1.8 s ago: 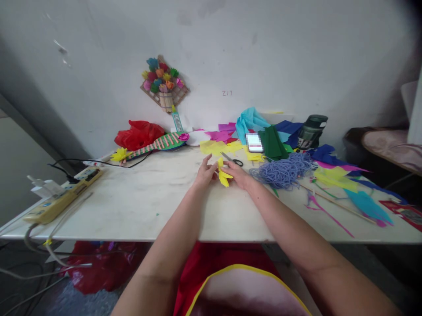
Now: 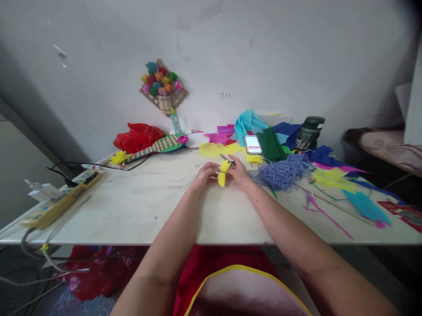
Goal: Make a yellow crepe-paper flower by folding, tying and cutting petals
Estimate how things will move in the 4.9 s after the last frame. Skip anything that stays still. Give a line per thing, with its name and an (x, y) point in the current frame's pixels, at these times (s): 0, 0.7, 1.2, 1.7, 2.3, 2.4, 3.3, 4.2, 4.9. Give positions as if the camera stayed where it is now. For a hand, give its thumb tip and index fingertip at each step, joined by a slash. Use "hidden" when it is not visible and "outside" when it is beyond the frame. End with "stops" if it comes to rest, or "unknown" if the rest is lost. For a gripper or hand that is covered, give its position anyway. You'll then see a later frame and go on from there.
folded yellow crepe-paper flower: (223, 172) (220, 172) (216, 169) (215, 169) (215, 167) (215, 167) (218, 167) (219, 171) (221, 173)
right hand: (225, 170)/(228, 156) (225, 167)/(224, 159) (223, 169)/(220, 167) (220, 172)/(215, 171) (220, 170)/(217, 170) (221, 169)/(218, 169) (222, 169)/(220, 169) (220, 171)/(222, 172) (222, 168)/(222, 162)

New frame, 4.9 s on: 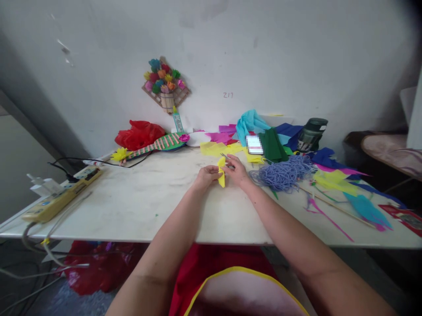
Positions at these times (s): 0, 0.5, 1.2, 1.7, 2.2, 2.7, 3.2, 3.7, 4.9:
folded yellow crepe-paper flower: (222, 172) (220, 174) (214, 166) (216, 167) stops
left hand: (225, 174)/(221, 170) (223, 173)/(219, 175) (217, 164)/(218, 162) (216, 164)/(218, 161) (220, 167)/(220, 165) (216, 164)/(214, 166) (221, 171)/(219, 169) (221, 172)/(219, 170) (216, 172)/(215, 170)

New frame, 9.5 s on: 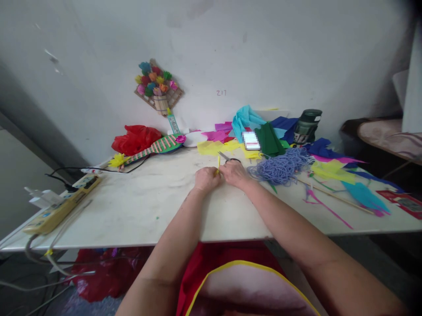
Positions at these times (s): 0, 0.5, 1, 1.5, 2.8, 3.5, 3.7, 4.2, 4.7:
right hand: (224, 171)/(221, 171) (222, 171)/(223, 171) (223, 170)/(222, 169) (221, 171)/(223, 171) (222, 169)/(220, 169) (223, 170)/(225, 173) (227, 163)/(226, 160) (218, 171)/(218, 170) (221, 168)/(221, 168)

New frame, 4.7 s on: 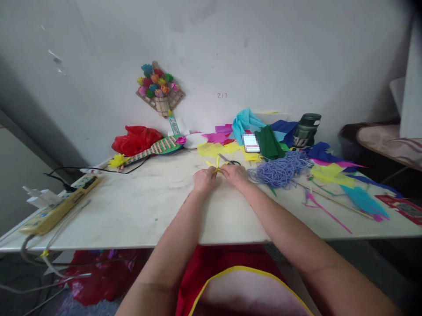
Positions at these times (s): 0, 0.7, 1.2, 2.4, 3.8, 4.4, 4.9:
right hand: (220, 170)/(221, 170) (222, 171)/(222, 171) (227, 164)/(223, 158) (223, 169)/(223, 168) (221, 170)/(221, 168) (226, 167)/(223, 161) (222, 168)/(221, 167)

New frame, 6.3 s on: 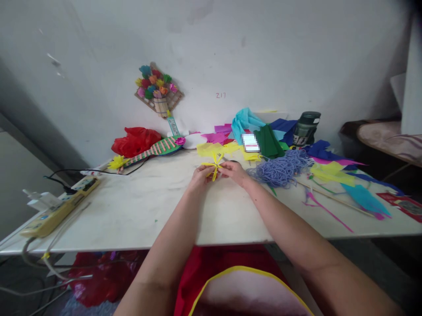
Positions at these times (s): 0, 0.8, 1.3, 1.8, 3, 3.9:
right hand: (219, 169)/(218, 168) (220, 167)/(221, 170) (227, 162)/(228, 160) (226, 163)/(223, 161) (226, 163)/(227, 168) (227, 163)/(229, 169)

